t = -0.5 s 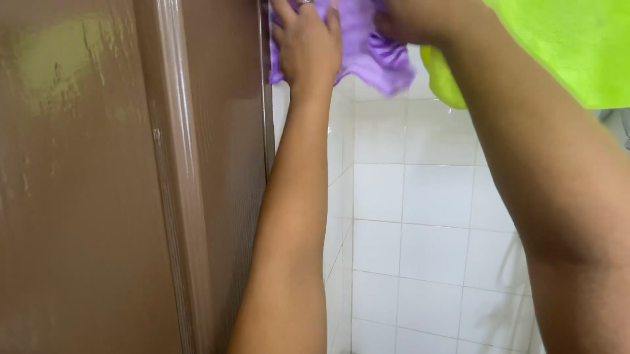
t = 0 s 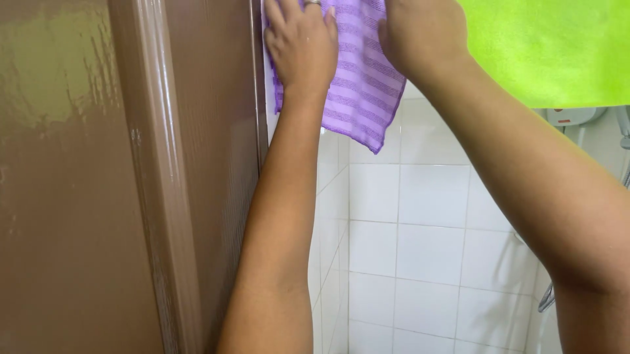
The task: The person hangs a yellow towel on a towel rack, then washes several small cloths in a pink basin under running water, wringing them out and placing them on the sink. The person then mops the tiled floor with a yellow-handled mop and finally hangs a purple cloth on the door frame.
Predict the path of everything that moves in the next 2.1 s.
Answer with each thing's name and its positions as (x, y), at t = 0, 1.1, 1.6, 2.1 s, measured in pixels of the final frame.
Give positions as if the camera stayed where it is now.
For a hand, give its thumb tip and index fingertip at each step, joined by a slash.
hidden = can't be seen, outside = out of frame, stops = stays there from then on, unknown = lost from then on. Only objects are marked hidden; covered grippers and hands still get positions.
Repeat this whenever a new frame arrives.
purple striped cloth: (354, 67) (365, 38) (359, 36) (355, 39)
left hand: (331, 12)/(309, 7) outside outside outside

